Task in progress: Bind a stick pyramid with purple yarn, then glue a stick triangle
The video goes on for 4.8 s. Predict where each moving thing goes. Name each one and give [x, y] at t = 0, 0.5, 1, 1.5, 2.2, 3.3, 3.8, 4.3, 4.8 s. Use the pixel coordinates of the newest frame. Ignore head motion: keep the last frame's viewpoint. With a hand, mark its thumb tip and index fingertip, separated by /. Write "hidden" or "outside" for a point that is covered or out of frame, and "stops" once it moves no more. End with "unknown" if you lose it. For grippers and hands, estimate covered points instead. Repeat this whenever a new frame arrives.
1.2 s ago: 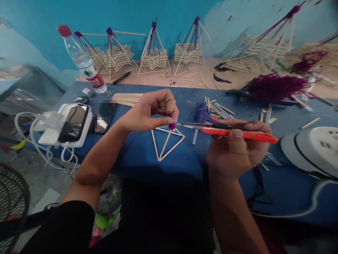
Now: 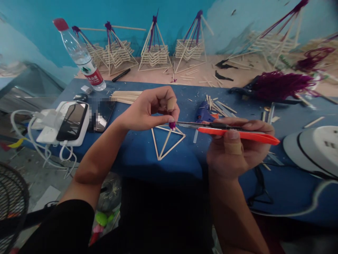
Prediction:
orange utility knife: [231, 132] [234, 135] [231, 131] [245, 127] [233, 134] [230, 128] [229, 129] [227, 128] [226, 129]
left hand: [182, 125]/[166, 111] [182, 124]/[164, 111] [182, 125]/[164, 111] [179, 127]/[165, 112] [181, 123]/[171, 112] [172, 121]/[172, 100] [179, 122]/[172, 109] [179, 123]/[174, 107] [174, 126]/[172, 102]
right hand: [230, 128]/[245, 131] [236, 131]/[254, 135] [234, 125]/[243, 129] [262, 122]/[251, 126] [236, 131]/[246, 132] [233, 124]/[243, 124] [230, 127]/[244, 126] [230, 125]/[241, 124] [232, 124]/[238, 124]

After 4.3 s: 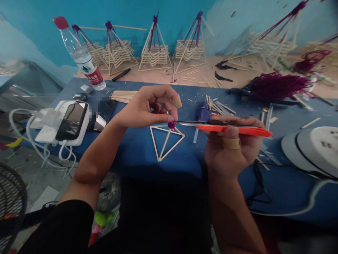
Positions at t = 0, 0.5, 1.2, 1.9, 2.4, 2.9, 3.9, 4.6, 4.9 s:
stick pyramid tied with purple yarn: [167, 138] [167, 138] [167, 138] [167, 138] [167, 159] [171, 159] [169, 112] [171, 114] [172, 115]
orange utility knife: [227, 128] [227, 129] [231, 130] [229, 133] [234, 131] [237, 130] [249, 90] [231, 82] [231, 83]
left hand: [180, 123]/[174, 107] [175, 126]/[173, 102] [174, 126]/[169, 100] [176, 126]/[167, 101] [176, 130]/[167, 104] [177, 121]/[163, 97] [175, 96]/[157, 87] [178, 92]/[161, 84] [177, 93]/[167, 90]
right hand: [230, 125]/[241, 124] [232, 124]/[238, 124] [239, 125]/[246, 125] [233, 130]/[243, 129] [250, 128]/[246, 126] [245, 125]/[248, 125] [246, 85]/[269, 81] [230, 77]/[251, 64] [231, 76]/[246, 66]

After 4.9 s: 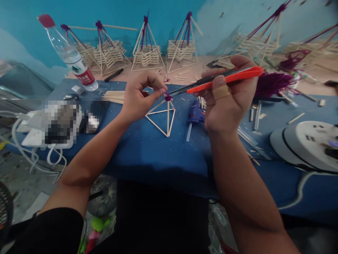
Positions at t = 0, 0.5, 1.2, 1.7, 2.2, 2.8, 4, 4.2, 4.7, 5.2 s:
orange utility knife: [219, 81] [217, 82] [218, 82] [217, 82] [217, 83] [209, 86] [227, 84] [224, 85] [223, 85] [215, 86]
left hand: [168, 92]/[158, 89] [167, 95]/[165, 94] [176, 102]/[166, 79] [174, 102]/[165, 84] [169, 100]/[161, 79] [167, 97]/[160, 74] [166, 97]/[157, 79] [167, 98]/[155, 81] [167, 96]/[151, 76] [164, 89]/[146, 74]
right hand: [217, 74]/[232, 64] [216, 75]/[228, 68] [219, 74]/[231, 68] [219, 75]/[231, 70] [219, 73]/[230, 71] [213, 74]/[217, 80] [237, 70]/[229, 84] [230, 75]/[237, 80] [225, 78]/[234, 79] [217, 80]/[228, 79]

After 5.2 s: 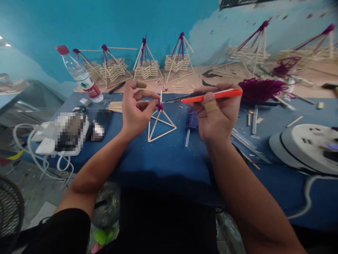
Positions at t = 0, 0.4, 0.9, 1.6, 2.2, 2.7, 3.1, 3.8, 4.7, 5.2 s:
stick pyramid tied with purple yarn: [160, 123] [160, 124] [160, 124] [162, 127] [164, 129] [164, 128] [164, 128] [167, 125] [166, 123] [161, 127]
orange utility knife: [206, 96] [207, 96] [205, 97] [206, 97] [208, 96] [208, 96] [208, 96] [209, 96] [228, 96] [223, 115]
left hand: [160, 99]/[144, 88] [159, 99]/[145, 87] [162, 98]/[145, 87] [162, 103]/[150, 93] [167, 109]/[158, 105] [170, 112]/[159, 98] [170, 110]/[157, 100] [171, 104]/[165, 107] [166, 108]/[162, 112] [163, 107]/[165, 108]
right hand: [206, 91]/[218, 89] [207, 92]/[218, 90] [204, 92]/[217, 90] [206, 89]/[215, 91] [209, 89]/[216, 90] [210, 88]/[217, 90] [212, 87]/[217, 90] [214, 87]/[219, 91] [237, 84]/[231, 90] [243, 84]/[222, 98]

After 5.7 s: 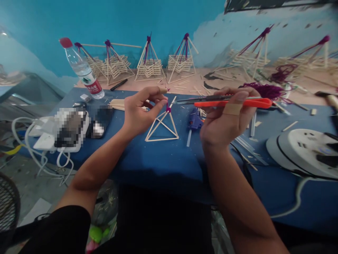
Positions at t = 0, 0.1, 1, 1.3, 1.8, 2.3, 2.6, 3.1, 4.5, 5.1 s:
stick pyramid tied with purple yarn: [164, 128] [163, 127] [166, 128] [164, 126] [160, 123] [155, 121] [150, 119] [151, 119] [151, 122] [154, 124]
orange utility knife: [226, 103] [219, 104] [207, 103] [207, 103] [205, 102] [199, 103] [195, 104] [198, 110] [213, 114] [211, 114]
short purple yarn scrap: hidden hidden hidden hidden hidden hidden hidden hidden [158, 94] [164, 98]
left hand: [167, 102]/[165, 94] [167, 101]/[164, 91] [160, 108]/[163, 110] [162, 109]/[165, 111] [172, 105]/[163, 106] [166, 96]/[157, 101] [165, 93]/[155, 100] [165, 95]/[156, 101] [163, 97]/[155, 101] [170, 103]/[161, 105]
right hand: [247, 85]/[236, 95] [237, 89]/[231, 95] [226, 85]/[208, 99] [225, 84]/[207, 99] [218, 87]/[207, 99] [205, 97]/[202, 101] [206, 101]/[196, 101] [211, 107]/[196, 98] [214, 106]/[205, 106] [210, 108]/[201, 105]

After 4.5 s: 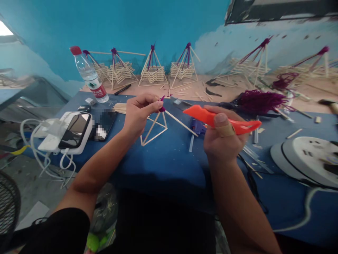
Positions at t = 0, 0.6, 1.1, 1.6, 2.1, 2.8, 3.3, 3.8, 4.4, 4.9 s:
stick pyramid tied with purple yarn: [155, 126] [157, 128] [156, 122] [158, 123] [150, 127] [149, 129] [180, 97] [170, 106] [170, 125] [169, 126]
orange utility knife: [217, 119] [215, 119] [223, 105] [186, 93] [193, 113] stops
short purple yarn scrap: [162, 99] [167, 103] [160, 94] [165, 98] [143, 79] hidden hidden hidden hidden hidden
left hand: [167, 102]/[158, 106] [173, 108]/[165, 110] [162, 100]/[160, 101] [167, 104]/[165, 106] [139, 81]/[142, 88] [92, 209]/[93, 210] [158, 91]/[149, 97] [154, 95]/[157, 96] [169, 110]/[161, 115] [166, 96]/[162, 94]
right hand: [217, 112]/[208, 111] [213, 114]/[204, 111] [211, 105]/[213, 97] [185, 97]/[180, 91] [179, 96]/[176, 96] [144, 111]/[139, 110] [195, 71]/[191, 68] [183, 81]/[182, 83] [175, 103]/[177, 102] [174, 105]/[174, 105]

